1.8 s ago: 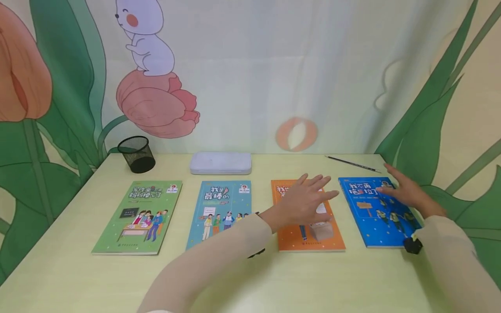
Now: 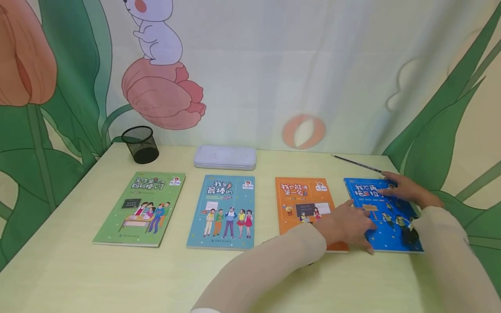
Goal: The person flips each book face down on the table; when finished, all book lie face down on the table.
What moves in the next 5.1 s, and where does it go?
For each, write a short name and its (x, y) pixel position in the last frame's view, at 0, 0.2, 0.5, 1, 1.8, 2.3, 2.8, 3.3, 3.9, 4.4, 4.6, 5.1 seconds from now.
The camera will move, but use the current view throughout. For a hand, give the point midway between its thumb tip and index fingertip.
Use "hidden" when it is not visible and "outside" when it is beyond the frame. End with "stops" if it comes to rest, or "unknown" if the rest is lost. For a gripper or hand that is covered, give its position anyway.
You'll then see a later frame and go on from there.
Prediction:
dark blue book: (384, 213) (384, 213) (384, 213) (384, 213) (385, 212) (390, 209) (395, 205) (392, 185) (390, 155) (392, 148) (390, 147) (377, 154)
left hand: (366, 235) (367, 236) (367, 235) (367, 235) (367, 235) (367, 234) (366, 232) (379, 214) (378, 188) (360, 173) (353, 169) (343, 160)
right hand: (371, 181) (370, 180) (370, 180) (372, 182) (370, 182) (381, 176) (388, 167) (398, 145) (413, 121) (403, 123) (398, 124) (402, 112)

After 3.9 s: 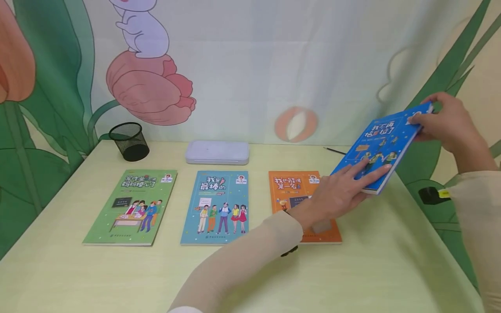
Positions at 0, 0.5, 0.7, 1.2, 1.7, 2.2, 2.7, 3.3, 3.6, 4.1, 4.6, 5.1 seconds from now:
dark blue book: (381, 148) (383, 140) (382, 140) (369, 146) (360, 136) (358, 136) (363, 138) (368, 149) (369, 159) (370, 177) (374, 189) (375, 198)
left hand: (370, 180) (352, 166) (346, 162) (335, 153) (323, 139) (316, 138) (321, 139) (330, 155) (331, 166) (339, 187) (348, 199) (355, 211)
right hand: (404, 113) (394, 115) (390, 116) (393, 104) (392, 119) (379, 129) (385, 127) (389, 131) (386, 136) (381, 150) (377, 163) (375, 173)

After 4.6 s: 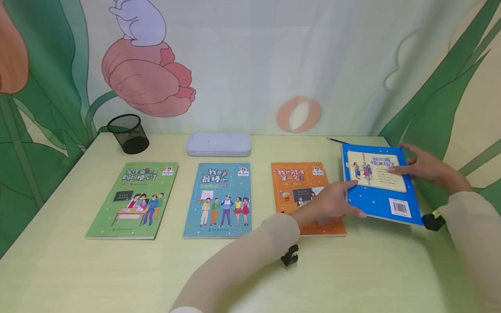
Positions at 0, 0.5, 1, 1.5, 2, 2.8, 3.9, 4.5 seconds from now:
dark blue book: (380, 183) (382, 192) stops
left hand: (353, 193) (360, 205) (366, 208) (365, 215) (365, 211) (329, 189) (288, 217) (287, 220)
right hand: (383, 155) (381, 166) (381, 171) (379, 171) (377, 171) (345, 150) (306, 168) (303, 169)

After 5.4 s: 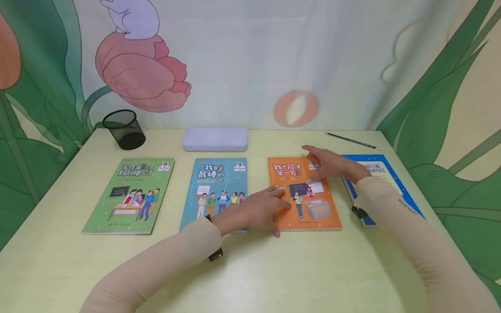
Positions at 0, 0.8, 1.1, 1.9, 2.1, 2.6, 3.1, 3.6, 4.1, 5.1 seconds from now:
orange book: (304, 192) (304, 192) (304, 192) (304, 192) (303, 192) (303, 191) (304, 189) (308, 180) (302, 154) (305, 153)
right hand: (298, 163) (297, 164) (296, 164) (294, 165) (293, 164) (302, 156) (304, 156) (309, 144) (315, 124) (318, 125)

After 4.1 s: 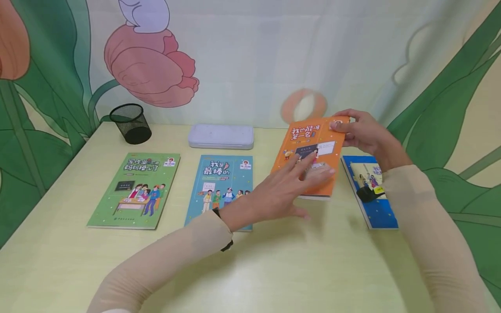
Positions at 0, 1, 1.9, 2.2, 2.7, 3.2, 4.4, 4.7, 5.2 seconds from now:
orange book: (311, 154) (314, 152) (308, 146) (301, 137) (301, 132) (306, 131) (312, 168) (310, 178) (309, 187)
left hand: (315, 193) (313, 173) (280, 138) (270, 130) (266, 128) (269, 129) (288, 176) (289, 185) (291, 195)
right hand: (324, 123) (327, 125) (331, 117) (334, 121) (324, 128) (329, 125) (324, 140) (316, 151) (312, 160)

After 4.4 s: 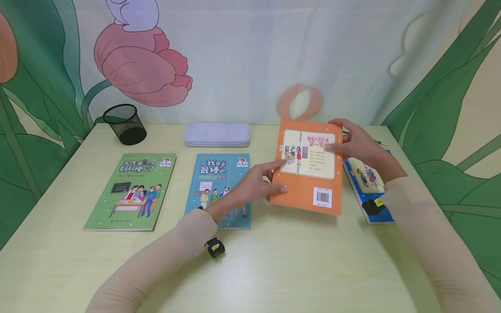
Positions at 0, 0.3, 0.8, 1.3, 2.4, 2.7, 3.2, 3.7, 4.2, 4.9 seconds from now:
orange book: (308, 165) (307, 175) (306, 184) (307, 186) stops
left hand: (284, 173) (286, 183) (288, 192) (288, 195) (290, 193) (289, 194) (288, 194) (283, 194) (246, 184) (222, 205)
right hand: (320, 136) (313, 147) (309, 156) (309, 159) (311, 160) (311, 160) (311, 160) (311, 154) (284, 143) (249, 155)

